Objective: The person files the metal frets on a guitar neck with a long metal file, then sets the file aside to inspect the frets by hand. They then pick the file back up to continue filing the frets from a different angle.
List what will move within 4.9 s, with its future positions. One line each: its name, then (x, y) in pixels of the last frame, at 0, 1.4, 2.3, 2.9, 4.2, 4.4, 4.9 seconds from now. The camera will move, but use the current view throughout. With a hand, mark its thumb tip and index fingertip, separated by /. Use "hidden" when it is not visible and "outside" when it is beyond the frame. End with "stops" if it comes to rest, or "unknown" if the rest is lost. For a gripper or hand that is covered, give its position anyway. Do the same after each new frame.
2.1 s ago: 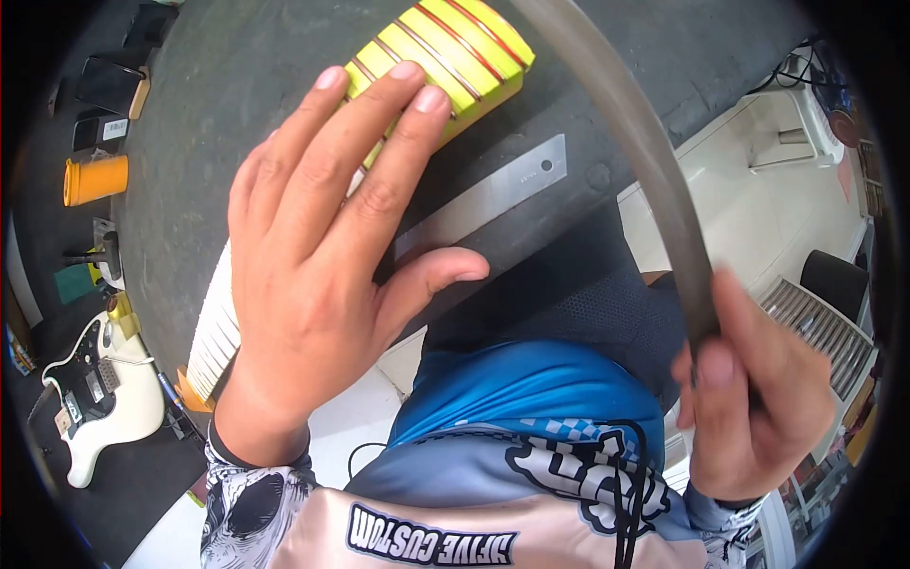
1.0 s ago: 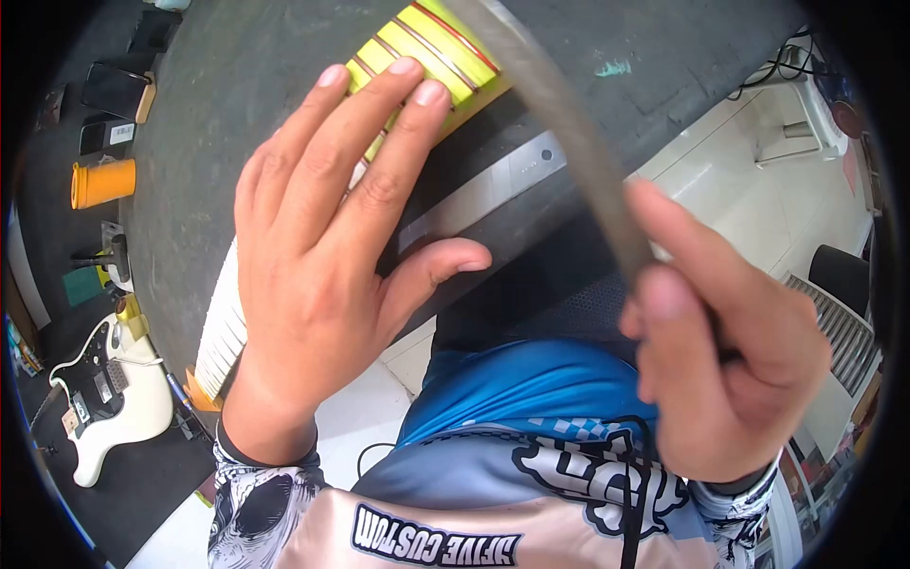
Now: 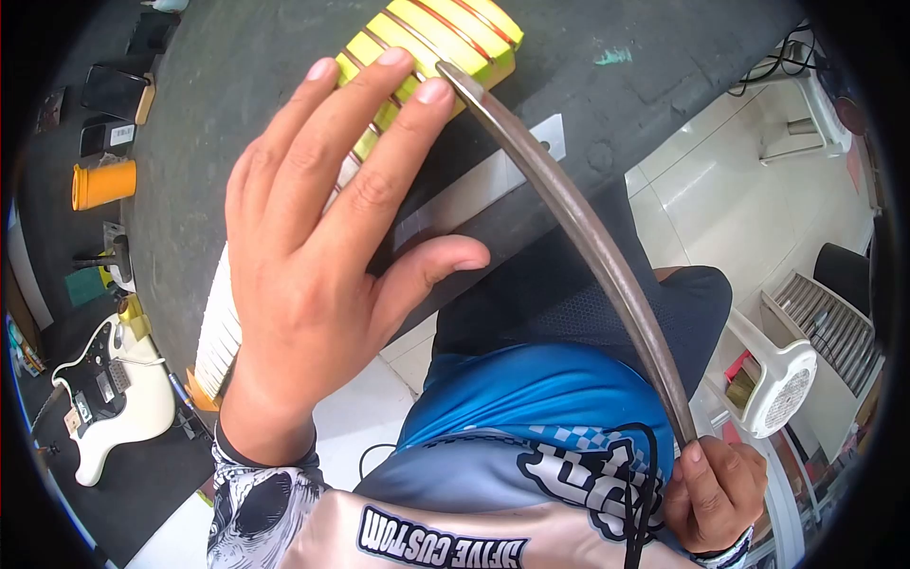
long metal file: (590, 242) (664, 215) (607, 151) (649, 208) (643, 205) (643, 213) (551, 79)
guitar neck with yellow tape: (321, 193) (317, 201) (322, 178) stops
left hand: (472, 260)/(431, 94) (473, 263)/(458, 85) (498, 248)/(476, 92) (507, 248)/(485, 88) (499, 254)/(479, 82) stops
right hand: (687, 468)/(691, 442) (719, 460)/(729, 430) (711, 417)/(713, 360) (709, 434)/(715, 397) (710, 440)/(716, 413) (707, 440)/(712, 413) (698, 316)/(664, 218)

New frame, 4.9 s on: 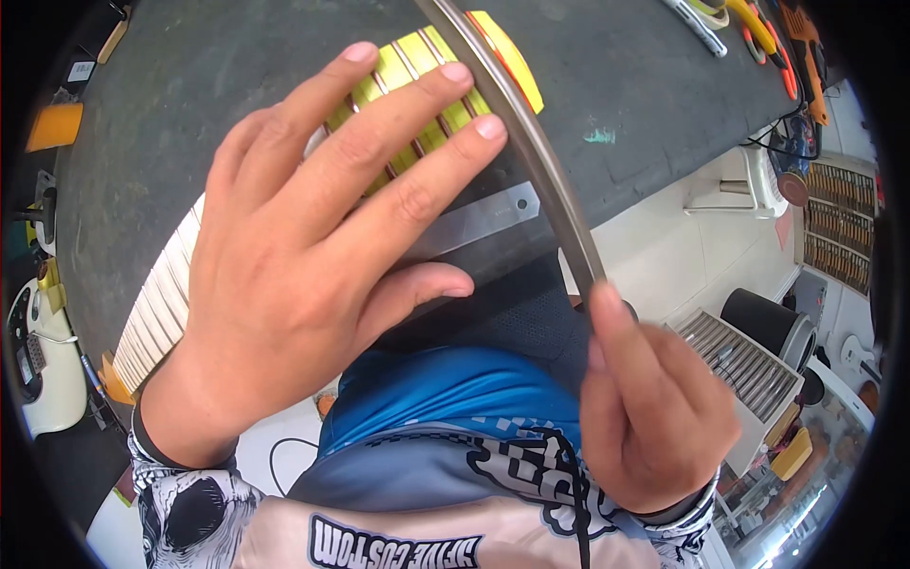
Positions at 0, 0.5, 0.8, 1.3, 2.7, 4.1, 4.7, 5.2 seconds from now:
long metal file: (529, 142) (611, 187) (591, 256) (568, 259) (573, 266) (575, 232) (590, 264) (556, 169)
guitar neck with yellow tape: (301, 192) (286, 202) (293, 201) (299, 202) (292, 201) (296, 193) (293, 187) (292, 184)
right hand: (611, 358)/(599, 285) (641, 437)/(645, 402) (630, 461)/(630, 440) (604, 457)/(613, 437) (621, 467)/(618, 448) (633, 458)/(631, 427) (637, 474)/(636, 446) (631, 436)/(633, 384)

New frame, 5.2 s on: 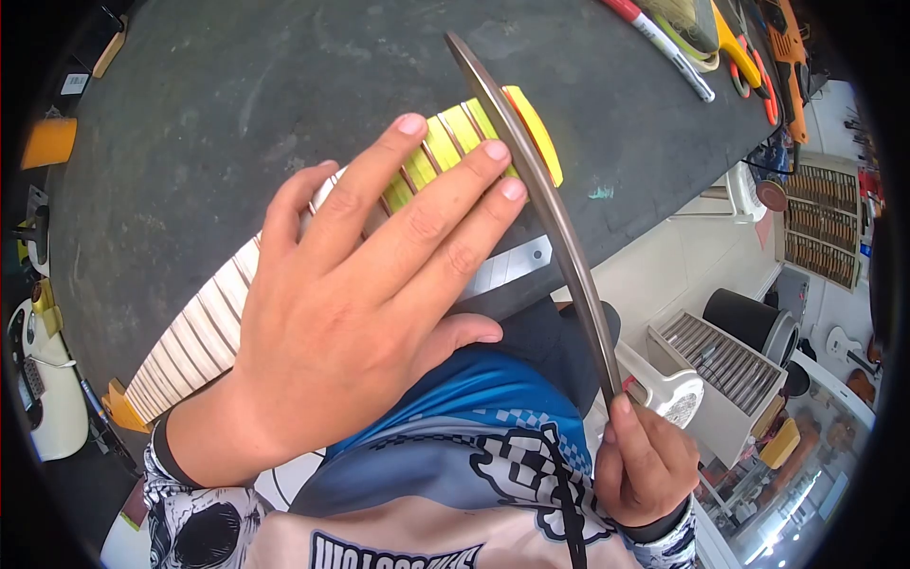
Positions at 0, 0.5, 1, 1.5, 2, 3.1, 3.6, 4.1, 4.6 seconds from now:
long metal file: (552, 213) (524, 169) (626, 256) (560, 293) (561, 237) (584, 267) (575, 245) (569, 221) (564, 221)
guitar neck with yellow tape: (331, 245) (325, 249) (348, 247) (351, 255) (334, 255) (328, 247) (322, 250) (315, 252) (315, 252)
right hand: (618, 438)/(618, 397) (603, 404)/(602, 347) (627, 447)/(639, 425) (605, 459)/(609, 438) (617, 442)/(616, 411) (630, 459)/(631, 431) (634, 453)/(633, 421) (624, 450)/(626, 409) (618, 453)/(623, 409)

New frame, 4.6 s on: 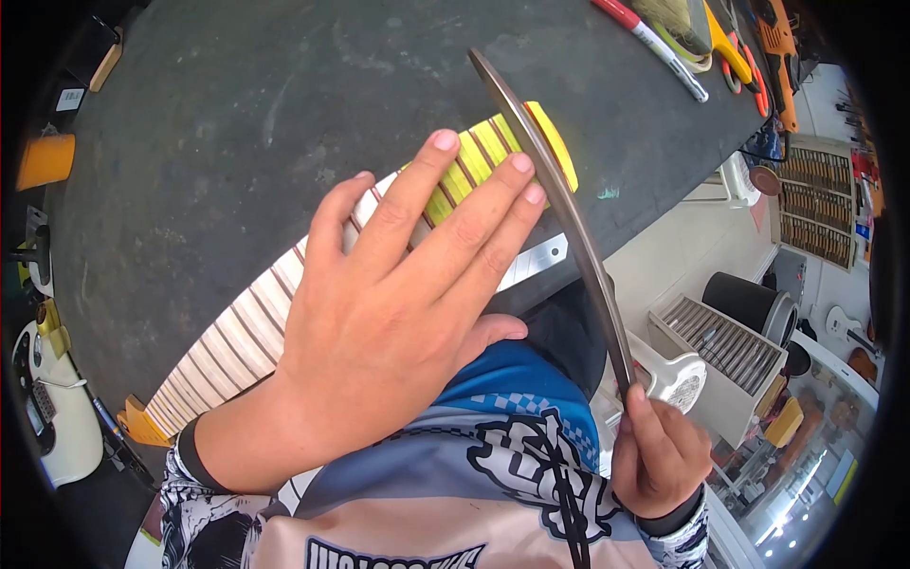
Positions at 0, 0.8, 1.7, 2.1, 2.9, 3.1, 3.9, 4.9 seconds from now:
long metal file: (572, 220) (580, 286) (589, 288) (562, 208) (591, 290) (584, 283) (622, 235) (554, 273)
guitar neck with yellow tape: (350, 262) (365, 242) (352, 252) (352, 252) (356, 251) (356, 252) (376, 261) (392, 251)
left hand: (502, 331)/(522, 201) (517, 329)/(519, 194) (504, 327)/(509, 192) (505, 324)/(513, 193) (521, 334)/(513, 192) (522, 336)/(512, 192) (516, 326)/(518, 185) (507, 331)/(517, 198)
right hand: (630, 430)/(633, 389) (637, 456)/(637, 427) (642, 465)/(640, 438) (625, 412)/(622, 369) (643, 461)/(640, 438) (637, 456)/(634, 432) (641, 433)/(651, 404) (627, 439)/(630, 413)

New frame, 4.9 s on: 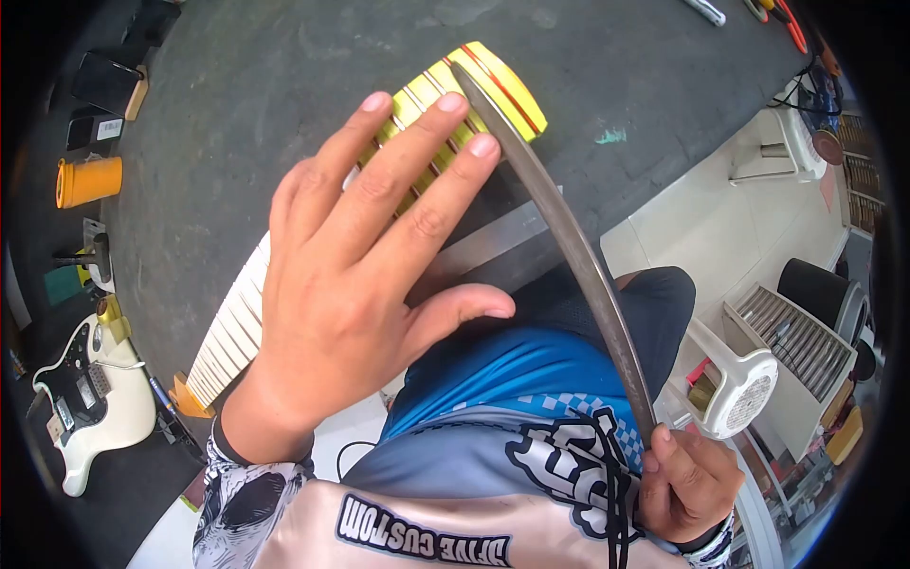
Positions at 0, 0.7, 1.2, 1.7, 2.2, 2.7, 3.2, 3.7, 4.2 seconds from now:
long metal file: (574, 245) (616, 153) (602, 268) (585, 255) (530, 160) (594, 246) (542, 165) (567, 196) (593, 209)
left hand: (496, 309)/(477, 148) (498, 314)/(462, 143) (494, 306)/(480, 156) (496, 311)/(475, 151) (495, 320)/(459, 142) (504, 318)/(462, 142) (503, 318)/(460, 143) (505, 314)/(458, 143) (506, 311)/(466, 147)
right hand: (659, 453)/(659, 422) (666, 396)/(673, 342) (657, 460)/(663, 433) (652, 456)/(653, 429) (639, 369)/(622, 300) (672, 464)/(668, 436) (646, 390)/(636, 332) (661, 431)/(652, 386) (673, 438)/(668, 404)

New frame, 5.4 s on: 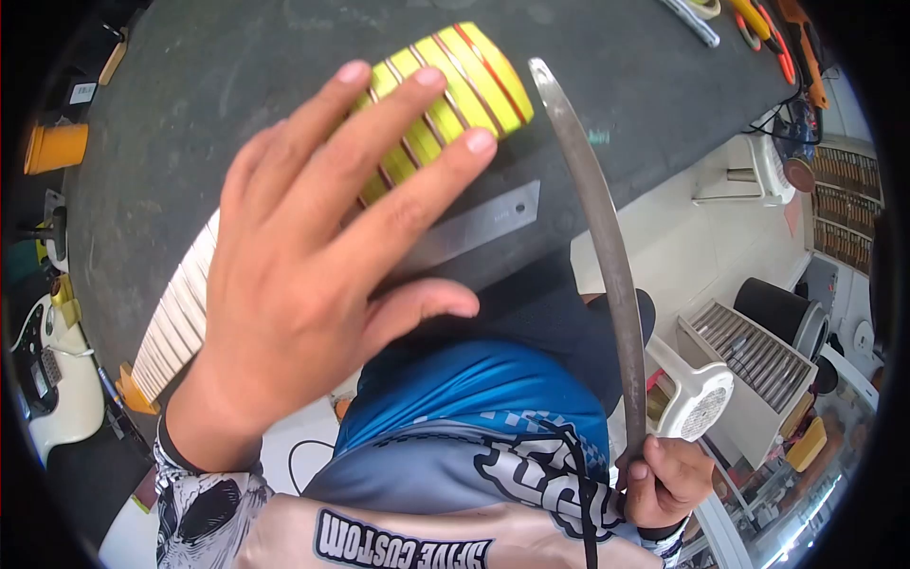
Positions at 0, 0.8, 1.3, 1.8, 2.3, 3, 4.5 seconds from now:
long metal file: (611, 253) (559, 265) (518, 162) (590, 250) (549, 267) (501, 144) (539, 263)
guitar neck with yellow tape: (306, 196) (318, 204) (308, 192) (305, 212) (318, 216) (314, 210) (318, 218)
left hand: (461, 303)/(458, 144) (460, 304)/(464, 144) (419, 269)/(430, 122) (444, 288)/(458, 131) (454, 299)/(464, 134) stops
right hand: (637, 462)/(644, 437) (619, 470)/(619, 448) (590, 317)/(566, 246) (621, 457)/(630, 430) (603, 462)/(607, 442) (579, 298)/(561, 230) (600, 454)/(603, 430)

